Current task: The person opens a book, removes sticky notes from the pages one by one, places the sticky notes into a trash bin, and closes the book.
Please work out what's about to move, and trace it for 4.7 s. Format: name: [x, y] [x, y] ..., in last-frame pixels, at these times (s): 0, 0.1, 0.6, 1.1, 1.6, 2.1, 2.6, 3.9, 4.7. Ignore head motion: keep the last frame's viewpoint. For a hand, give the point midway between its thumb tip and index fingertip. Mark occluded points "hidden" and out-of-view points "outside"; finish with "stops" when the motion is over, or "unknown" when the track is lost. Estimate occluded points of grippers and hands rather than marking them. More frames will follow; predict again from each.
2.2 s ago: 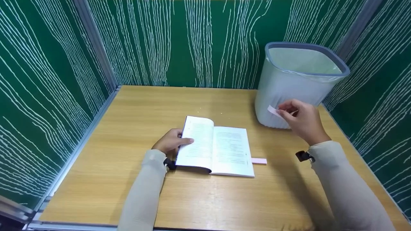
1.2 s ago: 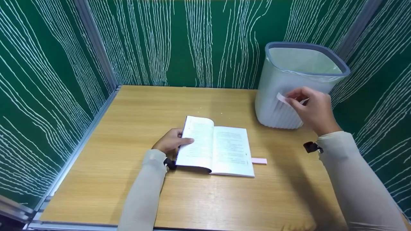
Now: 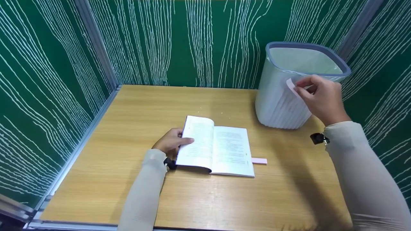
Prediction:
pale pink sticky note strip: [292, 87] [292, 86] [295, 83] [296, 78] [296, 75] [301, 71] [302, 69] [300, 67] hidden
right hand: [303, 85] [303, 84] [306, 81] [307, 76] [308, 72] [314, 67] [314, 65] [312, 61] [310, 65]

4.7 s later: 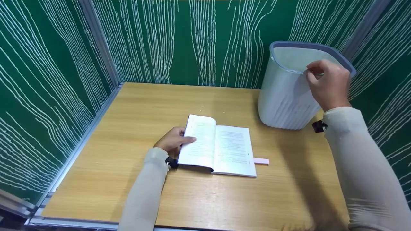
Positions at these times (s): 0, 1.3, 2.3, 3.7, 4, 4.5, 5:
right hand: [315, 66] [275, 121] [263, 144] [260, 153] [260, 153] [262, 154] [265, 155]

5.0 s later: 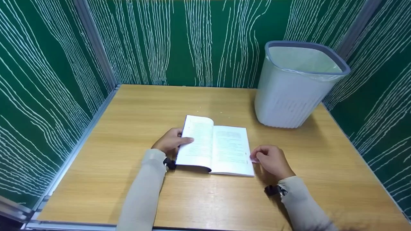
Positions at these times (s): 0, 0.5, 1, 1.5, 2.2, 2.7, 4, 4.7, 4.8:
right hand: [263, 154] [261, 155] [261, 155] [257, 157] [246, 159] [232, 153] [212, 162] [231, 156] [233, 156]

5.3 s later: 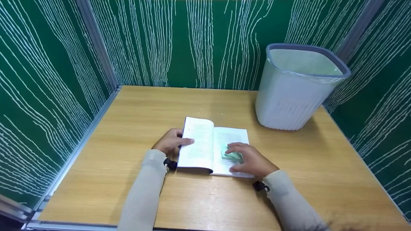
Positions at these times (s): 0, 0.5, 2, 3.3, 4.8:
green square sticky note: [231, 153] [231, 153] [231, 149] [238, 141] [250, 127]
right hand: [235, 161] [237, 160] [246, 150] [256, 142] [268, 128]

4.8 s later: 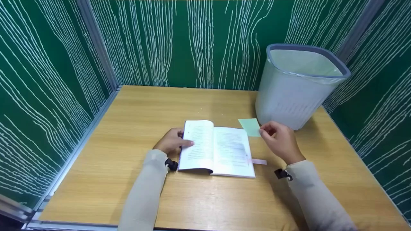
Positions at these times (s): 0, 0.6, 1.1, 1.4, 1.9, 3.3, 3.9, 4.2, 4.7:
green square sticky note: [250, 127] [258, 116] [262, 107] [265, 103] [268, 95] [282, 73] [287, 66] [289, 63] [294, 59]
right hand: [268, 129] [275, 118] [280, 109] [282, 105] [286, 98] [300, 76] [306, 69] [308, 65] [312, 62]

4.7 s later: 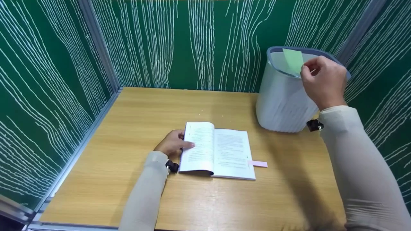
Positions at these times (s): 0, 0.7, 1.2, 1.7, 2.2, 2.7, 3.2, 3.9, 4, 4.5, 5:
right hand: [312, 64] [316, 64] [315, 67] [314, 68] [314, 68] [315, 70] [301, 91] [277, 122] [274, 125] [264, 139] [260, 151]

